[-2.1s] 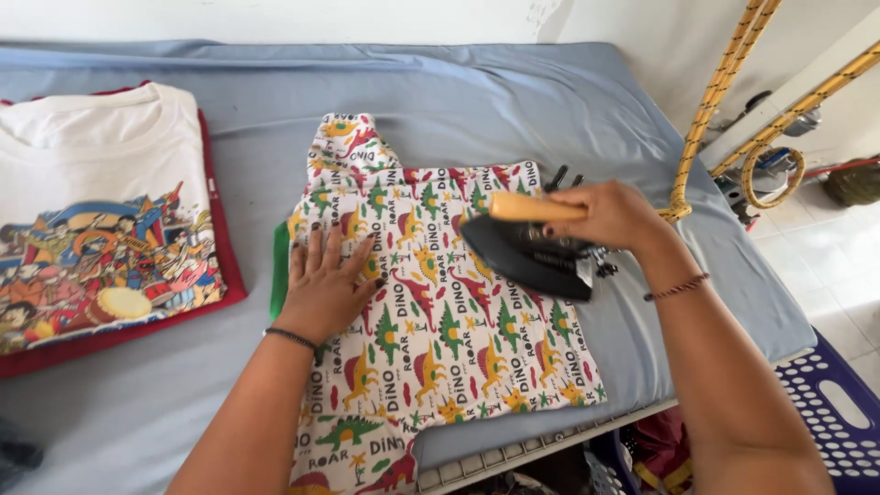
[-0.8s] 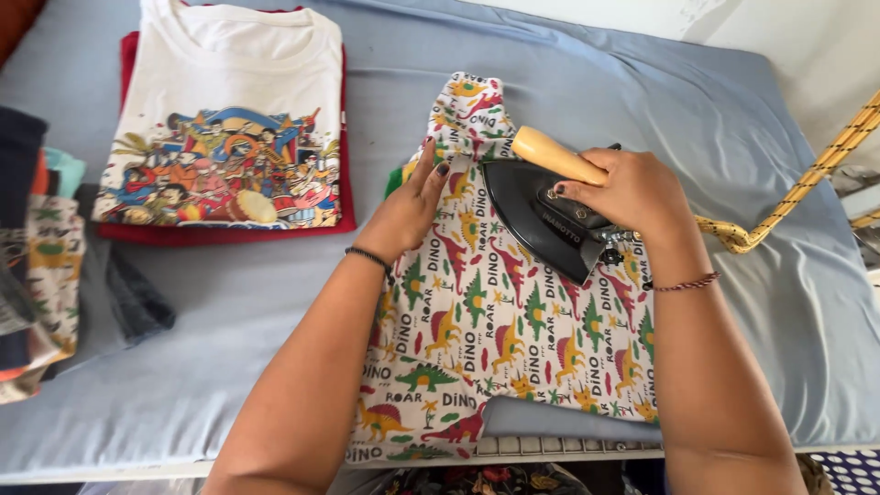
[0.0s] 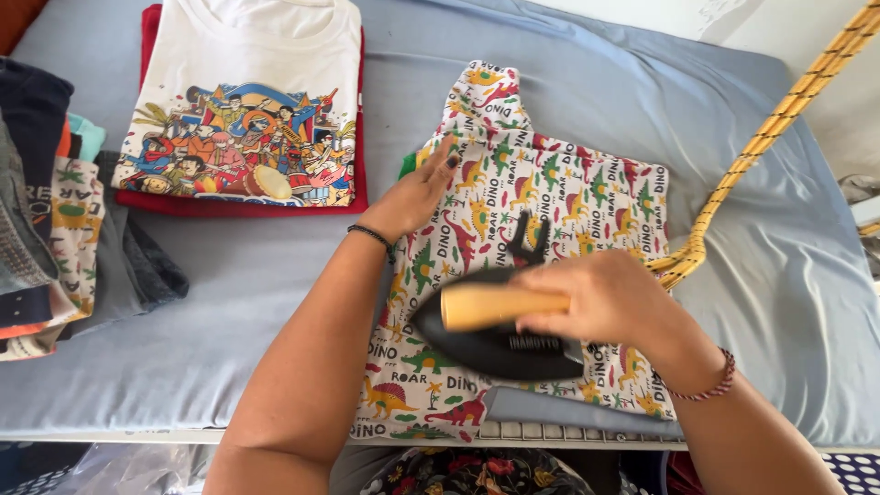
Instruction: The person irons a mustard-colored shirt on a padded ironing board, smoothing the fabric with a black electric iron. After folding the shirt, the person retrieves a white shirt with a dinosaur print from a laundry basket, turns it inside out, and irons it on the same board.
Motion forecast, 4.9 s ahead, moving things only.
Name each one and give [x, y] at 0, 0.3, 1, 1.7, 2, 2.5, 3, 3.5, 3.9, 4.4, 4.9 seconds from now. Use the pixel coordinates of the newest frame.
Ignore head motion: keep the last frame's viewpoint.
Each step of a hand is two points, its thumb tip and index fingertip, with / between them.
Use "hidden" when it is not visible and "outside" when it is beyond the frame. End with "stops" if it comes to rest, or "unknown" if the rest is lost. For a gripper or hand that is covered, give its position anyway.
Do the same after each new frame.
black iron with wooden handle: [502, 325] [493, 244] [467, 379] [542, 194] [556, 283] [604, 320] [644, 203] [631, 302] [641, 372] [631, 234] [606, 226]
left hand: [449, 169]/[447, 137] [447, 188]/[454, 141] [461, 214]/[463, 173] [460, 185]/[451, 149] [453, 188]/[448, 155] [464, 250]/[460, 172] [472, 268]/[472, 187] [488, 299]/[501, 223] [490, 298]/[504, 223] [492, 303]/[506, 224] [491, 303]/[500, 217]
right hand: [522, 328]/[514, 283] [497, 230]/[518, 204] [502, 409]/[479, 361] [549, 185]/[562, 150] [579, 285]/[577, 249] [628, 322]/[628, 286] [665, 188]/[682, 169] [664, 313]/[660, 280] [680, 387]/[675, 351] [652, 220]/[673, 210] [622, 224]/[642, 206]

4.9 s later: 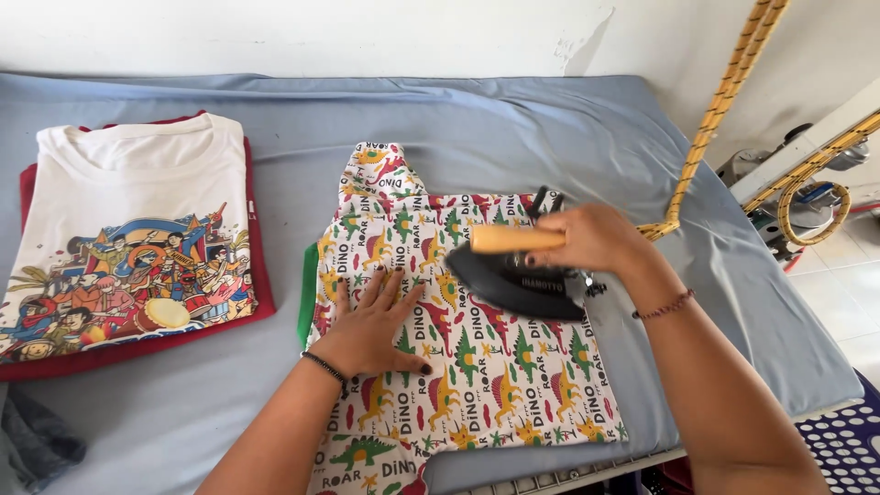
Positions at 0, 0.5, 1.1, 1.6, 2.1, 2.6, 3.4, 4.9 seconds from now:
black iron with wooden handle: [520, 271] [508, 399] [416, 261] [541, 366] [683, 341] [715, 353] stops
white dinosaur print shirt: [447, 319] [447, 319] [447, 319] [447, 319] [447, 319] [447, 319] [460, 313] [468, 355]
left hand: [426, 375]/[419, 285] [357, 260]/[341, 227] [325, 234]/[332, 218] [338, 238]/[340, 224] [349, 338]/[351, 297] outside/[314, 460] [310, 447]/[332, 427] [354, 445]/[326, 371]
right hand: [531, 267]/[546, 245] [534, 408]/[529, 371] [415, 247]/[443, 230] [561, 367]/[572, 337] [699, 322]/[723, 291] [611, 460]/[591, 420] [628, 417]/[613, 407] [618, 405]/[624, 348]

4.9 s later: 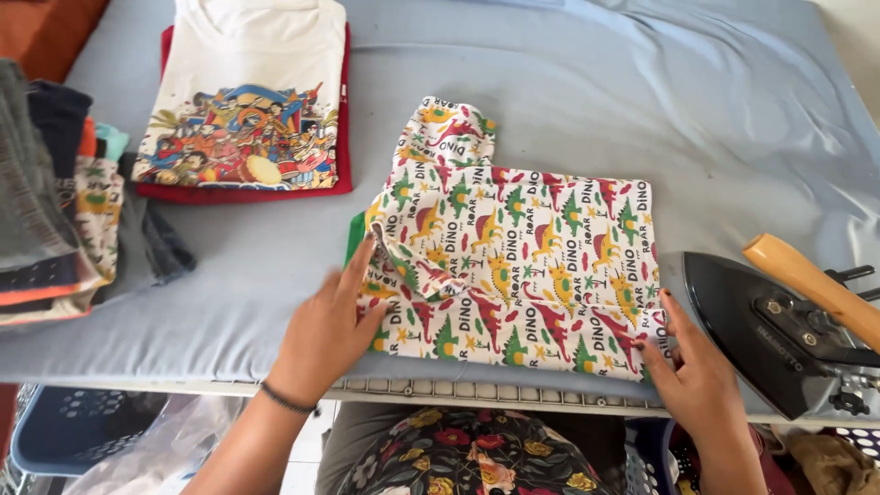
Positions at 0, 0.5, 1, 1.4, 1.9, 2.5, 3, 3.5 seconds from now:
black iron with wooden handle: [777, 323] [777, 323] [777, 323] [767, 310] [689, 337] [559, 310] [545, 330] [513, 214]
left hand: [380, 306]/[367, 237] [407, 229]/[404, 200] [451, 311]/[448, 254] [458, 323]/[448, 258] [464, 325]/[450, 257] [459, 321]/[442, 260] [450, 318]/[439, 261] [448, 318]/[437, 264]
right hand: [644, 347]/[669, 295] [643, 337]/[660, 303] [768, 296]/[809, 255] [799, 306]/[820, 267] [760, 350]/[777, 288] [598, 311]/[585, 262] [580, 329]/[568, 281] [530, 192]/[524, 147]

